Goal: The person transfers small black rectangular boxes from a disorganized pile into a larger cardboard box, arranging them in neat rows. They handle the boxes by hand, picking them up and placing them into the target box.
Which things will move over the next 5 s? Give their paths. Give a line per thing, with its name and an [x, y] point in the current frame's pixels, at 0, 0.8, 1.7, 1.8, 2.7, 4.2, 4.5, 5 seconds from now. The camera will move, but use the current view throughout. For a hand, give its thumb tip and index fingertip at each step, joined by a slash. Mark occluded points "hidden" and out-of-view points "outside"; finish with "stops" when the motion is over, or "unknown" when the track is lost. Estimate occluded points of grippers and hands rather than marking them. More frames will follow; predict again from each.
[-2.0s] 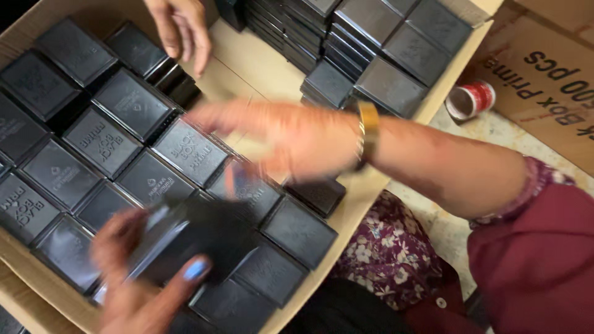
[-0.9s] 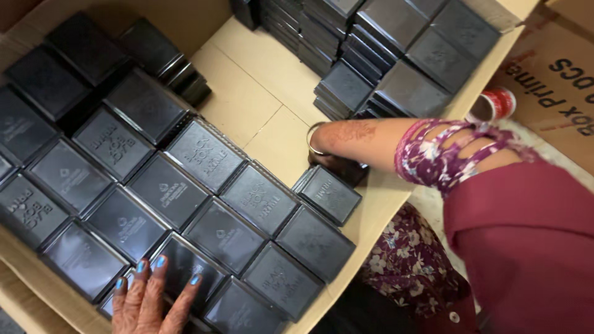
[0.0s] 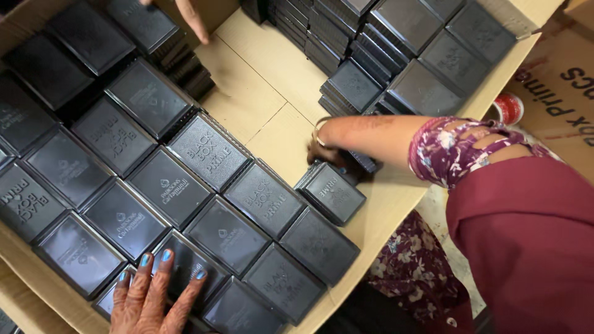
stack of small black boxes: hidden hidden outside outside outside hidden hidden [345, 184]
stack of small black boxes: hidden hidden hidden hidden hidden [29, 261] [42, 259] outside
left hand: [181, 299]/[199, 272] [203, 330]/[182, 267] outside [66, 304]/[33, 278] outside [43, 238]/outside [82, 261]/[40, 235] outside
right hand: [346, 168]/[314, 166] [337, 134]/[327, 132] [324, 99]/[319, 79] [327, 164]/[328, 148] outside [309, 159]/[309, 132] [307, 172]/[313, 149] outside/[238, 324]

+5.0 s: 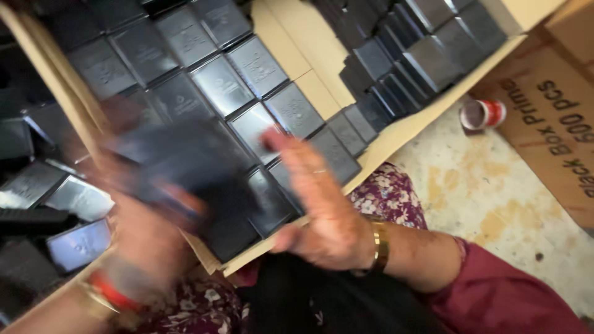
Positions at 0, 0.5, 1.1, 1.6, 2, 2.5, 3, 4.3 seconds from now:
stack of small black boxes: [184, 172] [372, 66] [375, 111] [370, 118] hidden hidden hidden hidden
stack of small black boxes: hidden hidden hidden hidden hidden hidden [84, 125] [64, 182]
left hand: [189, 194]/[110, 110] [223, 195]/[187, 142] [231, 206]/[207, 157] [235, 204]/[213, 155] [186, 175]/[172, 149] [94, 196]/[106, 177] [85, 121]/[71, 120] [87, 193]/[44, 169]
right hand: [285, 236]/[290, 152] [361, 94]/[378, 64] [370, 94]/[379, 80] [368, 100]/[362, 98] [371, 103]/[352, 96] [366, 88]/[338, 72] [224, 132]/[197, 77] [197, 164]/[177, 112]

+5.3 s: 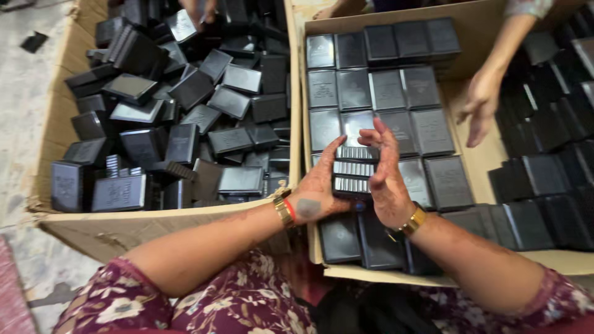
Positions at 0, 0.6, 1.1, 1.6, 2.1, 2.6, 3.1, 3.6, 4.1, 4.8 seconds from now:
stack of small black boxes: [355, 172] [426, 117] [498, 155] [505, 232] [527, 233] stops
stack of small black boxes: hidden hidden hidden hidden hidden [236, 179] [235, 196] [240, 120] [389, 271] [378, 241]
left hand: [360, 208]/[344, 135] [314, 204]/[286, 132] [232, 167]/[221, 149] [239, 168]/[230, 152] [239, 173]/[233, 146] [244, 195]/[249, 156] [224, 213]/[236, 182] [275, 149]/[278, 129] [381, 266]/[379, 232] [371, 244]/[371, 206]
right hand: [390, 182]/[382, 120] [413, 131]/[432, 91] [485, 153]/[518, 142] [493, 218]/[513, 217] [519, 208]/[553, 188] [538, 213]/[533, 210] [533, 199]/[531, 185] [445, 250]/[455, 203] [441, 300]/[430, 253] [458, 245]/[469, 209]

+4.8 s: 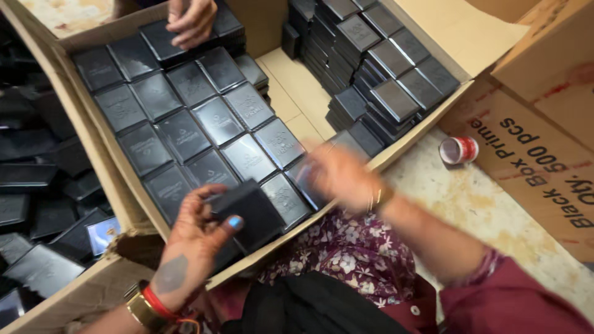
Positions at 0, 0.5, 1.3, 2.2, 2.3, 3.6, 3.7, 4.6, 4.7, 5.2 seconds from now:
stack of small black boxes: [247, 215] [365, 109] [365, 98] hidden hidden hidden hidden hidden hidden hidden
small black box: hidden hidden hidden hidden hidden [307, 167] [355, 116] hidden hidden hidden
small black box: hidden hidden hidden hidden hidden [222, 196] [196, 185] [362, 118] [365, 133] [368, 137]
left hand: [240, 222]/[227, 189] [252, 218]/[241, 185] [84, 184]/[84, 164] [116, 179]/[106, 187] [118, 180]/[107, 187] [219, 223]/[214, 194] [198, 214]/[199, 193] [256, 239]/[252, 203] [254, 241]/[251, 205] [251, 246]/[253, 211]
right hand: [308, 181]/[304, 148] [363, 120]/[361, 102] [383, 123]/[367, 110] [314, 170]/[326, 159] [316, 170]/[325, 159] [344, 156]/[335, 137] [364, 119]/[365, 103] [378, 110]/[380, 106] [378, 117]/[379, 118] [361, 138]/[347, 124]

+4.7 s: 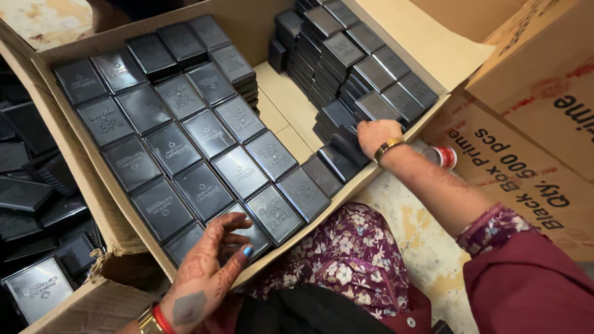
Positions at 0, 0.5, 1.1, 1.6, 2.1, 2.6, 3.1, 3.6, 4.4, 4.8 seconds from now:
stack of small black boxes: hidden hidden hidden hidden outside [48, 209] [24, 198] [147, 212] [144, 209] [338, 148]
left hand: [248, 254]/[244, 218] [244, 260]/[245, 223] [240, 264]/[243, 230] [135, 204]/[109, 176] [78, 240]/[54, 229] [85, 276]/[76, 240] [37, 218]/outside [80, 232]/[94, 221] [157, 246]/[113, 217] [176, 261]/[140, 216]
right hand: [363, 129]/[364, 129] [347, 149]/[334, 136] [359, 114]/[360, 111] [322, 130]/[315, 100] [217, 233]/[170, 195] [222, 246]/[175, 210] [204, 235]/[160, 184] [182, 197]/[171, 162] [178, 217]/[165, 159] [328, 128]/[329, 123]

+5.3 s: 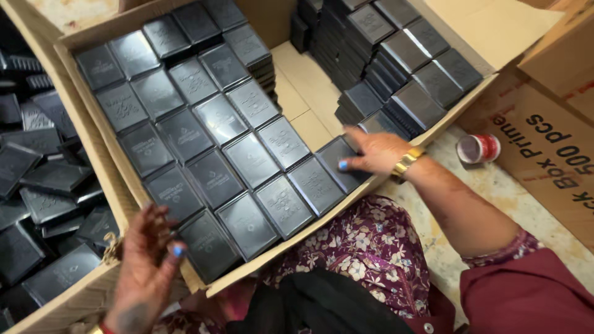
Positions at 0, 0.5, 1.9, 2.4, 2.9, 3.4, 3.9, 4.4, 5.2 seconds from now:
stack of small black boxes: hidden hidden [77, 220] [187, 180] [351, 119] [358, 120] hidden hidden hidden
stack of small black boxes: hidden hidden hidden hidden hidden hidden [127, 180] [110, 190] [39, 134]
left hand: [175, 245]/[146, 203] [105, 214]/[97, 193] [75, 216]/[42, 203] [103, 205]/[18, 185] [262, 250]/[198, 160] [155, 202]/[88, 156] [122, 185]/[107, 176] [109, 188]/[104, 195] [111, 177]/[55, 142]
right hand: [346, 160]/[349, 125] [244, 213]/[205, 165] [196, 306]/[157, 294] [179, 275]/[157, 260] [365, 124]/[362, 99] [352, 124]/[349, 103] [364, 144]/[354, 120] [355, 156]/[351, 117] [330, 178]/[351, 126]

